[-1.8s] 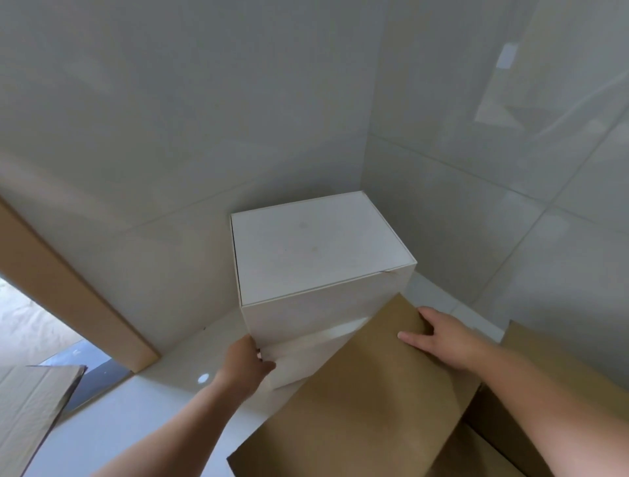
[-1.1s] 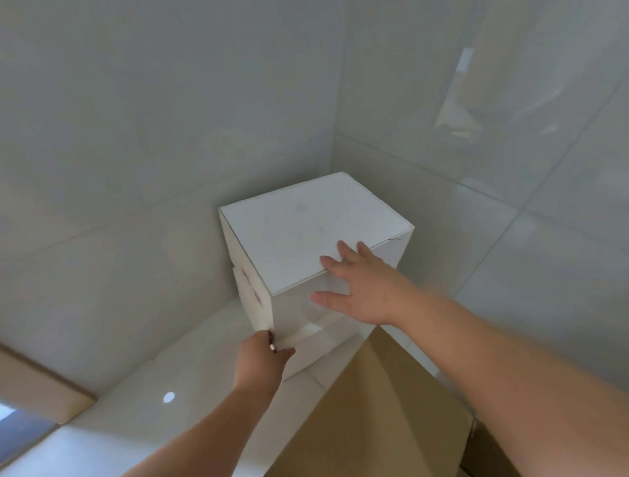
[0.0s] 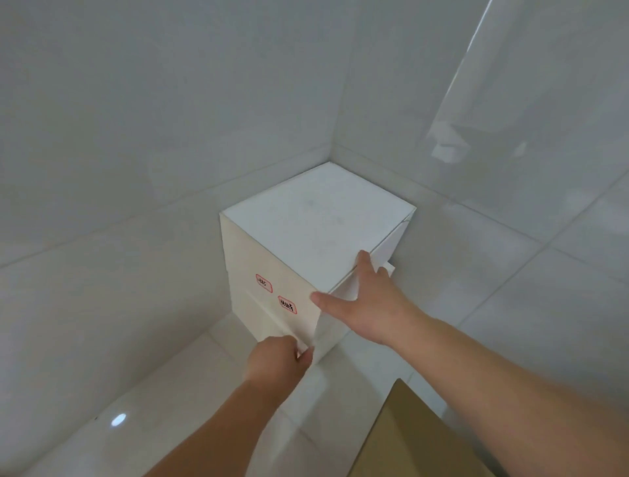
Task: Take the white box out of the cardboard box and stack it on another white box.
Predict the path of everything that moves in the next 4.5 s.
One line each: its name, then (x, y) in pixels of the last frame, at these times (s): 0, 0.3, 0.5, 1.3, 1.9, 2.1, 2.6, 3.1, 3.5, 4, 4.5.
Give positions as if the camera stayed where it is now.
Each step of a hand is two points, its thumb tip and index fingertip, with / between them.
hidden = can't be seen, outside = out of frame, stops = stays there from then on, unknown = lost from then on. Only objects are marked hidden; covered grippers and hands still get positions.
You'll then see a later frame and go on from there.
plain white box: (270, 325) (267, 324) (268, 324) (263, 317) (258, 312) (257, 307) (352, 330) stops
cardboard box with shipping label marked 415: (413, 443) (413, 443) (413, 443) (413, 443) (413, 443) (413, 443) (413, 443) (413, 443) (413, 443) (413, 443) outside
left hand: (312, 342)/(294, 362) (315, 338)/(300, 367) (315, 343)/(307, 371) (323, 346)/(296, 346) (321, 346)/(287, 336) (321, 337)/(294, 333) (382, 337)/(364, 341) outside outside unknown
right hand: (310, 295)/(357, 242) (316, 308)/(350, 248) (323, 301)/(345, 250) (379, 252)/(353, 271) (359, 237)/(354, 253) (365, 233)/(381, 251) (506, 312)/(511, 288) outside outside outside outside

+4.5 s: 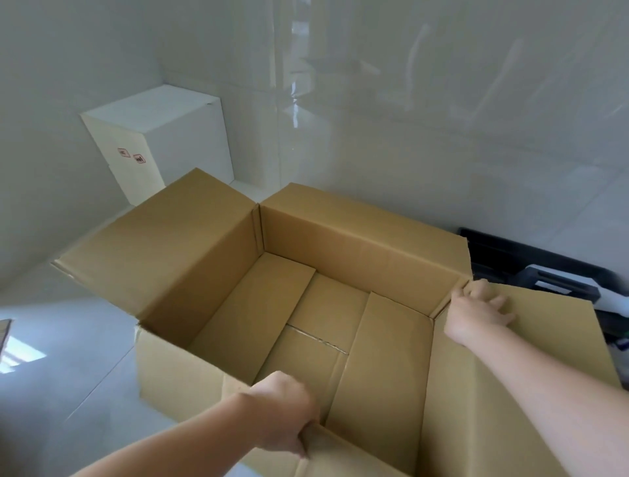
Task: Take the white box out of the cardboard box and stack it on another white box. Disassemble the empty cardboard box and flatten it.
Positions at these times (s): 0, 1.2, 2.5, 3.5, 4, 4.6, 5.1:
cardboard box with shipping label marked 415: (310, 329) (226, 310) (172, 253) (252, 229) (293, 232) (296, 242) (272, 281)
left hand: (305, 444)/(298, 423) (321, 405)/(320, 387) (301, 397)/(354, 216) outside (229, 208)/(201, 153) (173, 176)/(126, 165) (106, 119)/(56, 133)
right hand: (468, 329)/(458, 288) (387, 279)/(401, 257) (403, 177)/(391, 192) outside (387, 131)/(426, 113) (400, 189)/(442, 166) (392, 154)/(422, 158)

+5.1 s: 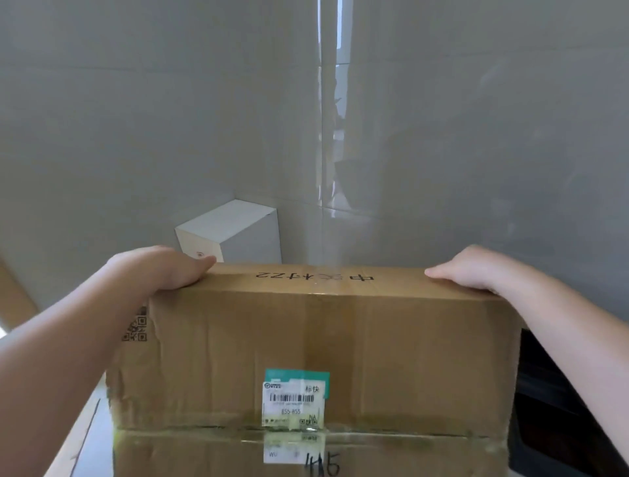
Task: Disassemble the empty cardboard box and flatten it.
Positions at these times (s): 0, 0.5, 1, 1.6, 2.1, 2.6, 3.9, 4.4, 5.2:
cardboard box with shipping label marked 415: (314, 374) (309, 408) (309, 374) (300, 385) (288, 435) (281, 436) (300, 436) (300, 431) (310, 433)
black-handled scissors: outside outside outside outside outside outside outside (482, 462) (447, 474)
left hand: (211, 255)/(174, 261) (218, 288)/(212, 315) (261, 289)/(235, 275) (277, 283)/(244, 291) (302, 356)/(277, 336) (391, 395)/(381, 369) (436, 439)/(437, 443) outside outside
right hand: (423, 274)/(451, 273) (411, 280)/(428, 297) (408, 300)/(435, 310) (399, 308)/(429, 331) (382, 374)/(412, 361) (410, 411)/(429, 399) outside outside/(482, 455) outside

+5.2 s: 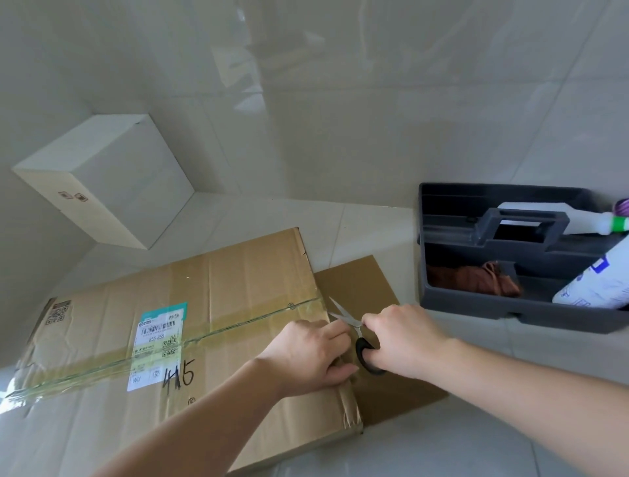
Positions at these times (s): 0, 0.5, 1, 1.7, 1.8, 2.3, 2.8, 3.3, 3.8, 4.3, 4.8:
cardboard box with shipping label marked 415: (187, 344) (176, 347) (170, 349) (165, 352) (165, 352) (165, 353) (155, 360) (158, 369) (155, 377) (154, 382) (161, 381)
black-handled scissors: (359, 331) (351, 326) (351, 321) (355, 309) (354, 310) (349, 313) (364, 308) (345, 306) (337, 308) (323, 315) (298, 322)
left hand: (351, 364)/(333, 355) (353, 353)/(336, 354) (361, 352)/(342, 356) (362, 348)/(335, 361) (362, 349)/(335, 362) (364, 359)/(334, 371) (363, 366)/(330, 377) (367, 383)/(334, 389) (368, 395)/(336, 397) (374, 405)/(344, 403) (279, 366)/(277, 361)
right hand: (361, 348)/(375, 335) (359, 340)/(364, 336) (359, 337)/(373, 331) (356, 319)/(365, 304) (356, 319)/(363, 306) (363, 314)/(368, 316) (360, 328)/(368, 326) (349, 326)/(360, 325) (337, 326)/(354, 324) (324, 330)/(345, 328) (301, 336)/(320, 332)

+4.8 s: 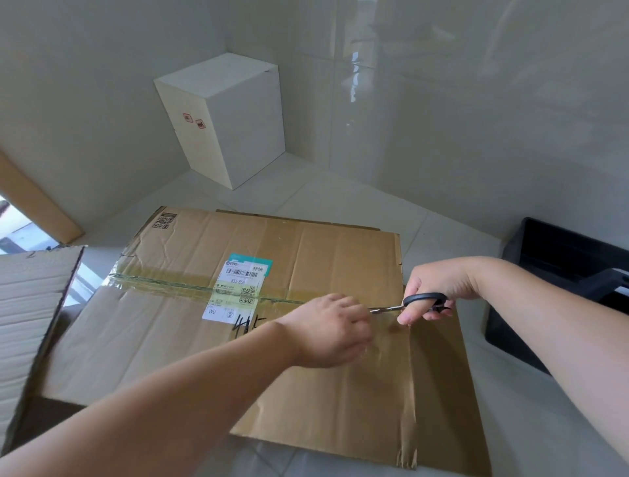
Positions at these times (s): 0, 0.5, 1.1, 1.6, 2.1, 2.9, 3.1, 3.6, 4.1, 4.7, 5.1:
cardboard box with shipping label marked 415: (255, 310) (261, 312) (262, 311) (266, 311) (273, 312) (281, 315) (280, 315) (280, 315) (282, 315) (280, 317) (273, 315)
black-handled scissors: (405, 307) (366, 305) (345, 303) (319, 302) (294, 299) (313, 306) (310, 306) (318, 310) (289, 303) (248, 297) (238, 296)
left hand: (365, 340)/(360, 334) (201, 279)/(184, 260) (177, 278)/(134, 263) (181, 279)/(139, 262) (194, 281)/(154, 262) (200, 288)/(158, 258) (200, 288)/(160, 260) (200, 288)/(160, 261) (199, 288)/(161, 261) (197, 293)/(156, 256) (193, 297)/(150, 255)
right hand: (395, 320)/(416, 324) (358, 322)/(381, 320) (335, 318)/(357, 320) (307, 315)/(329, 318) (280, 313)/(304, 316) (306, 319)/(321, 324) (301, 321)/(319, 324) (311, 327)/(333, 323) (282, 316)/(302, 320) (236, 311)/(263, 313) (223, 309)/(250, 311)

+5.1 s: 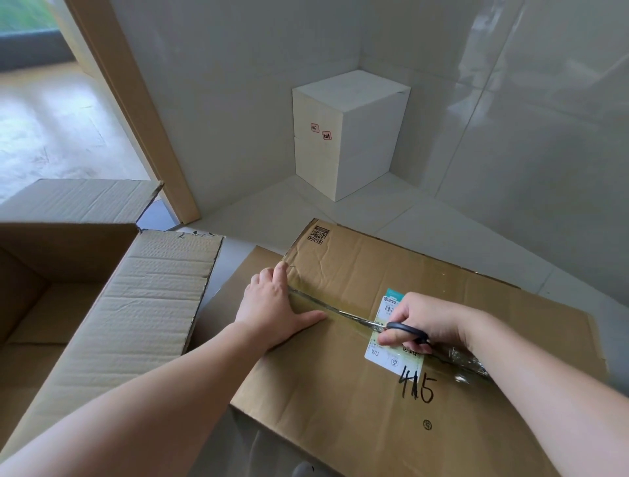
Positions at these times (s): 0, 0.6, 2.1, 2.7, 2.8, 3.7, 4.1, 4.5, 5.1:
cardboard box with shipping label marked 415: (418, 359) (416, 362) (394, 347) (393, 350) (393, 351) (396, 353) (403, 356) (408, 360) (408, 357)
black-handled scissors: (385, 329) (386, 331) (311, 296) (310, 299) (311, 298) (300, 296) (378, 316) (488, 371) (440, 470)
left hand: (326, 314)/(284, 259) (320, 313)/(272, 261) (306, 307)/(263, 304) (298, 311)/(257, 297) (299, 311)/(255, 296) (298, 313)/(251, 316) (313, 311)/(288, 256) (409, 321)/(401, 253) (429, 286)/(409, 257)
right hand: (371, 340)/(394, 348) (377, 343)/(403, 348) (294, 309)/(318, 311) (298, 316)/(327, 313) (299, 316)/(324, 314) (285, 315)/(311, 312) (365, 338)/(382, 330) (467, 397)/(501, 382) outside/(467, 465)

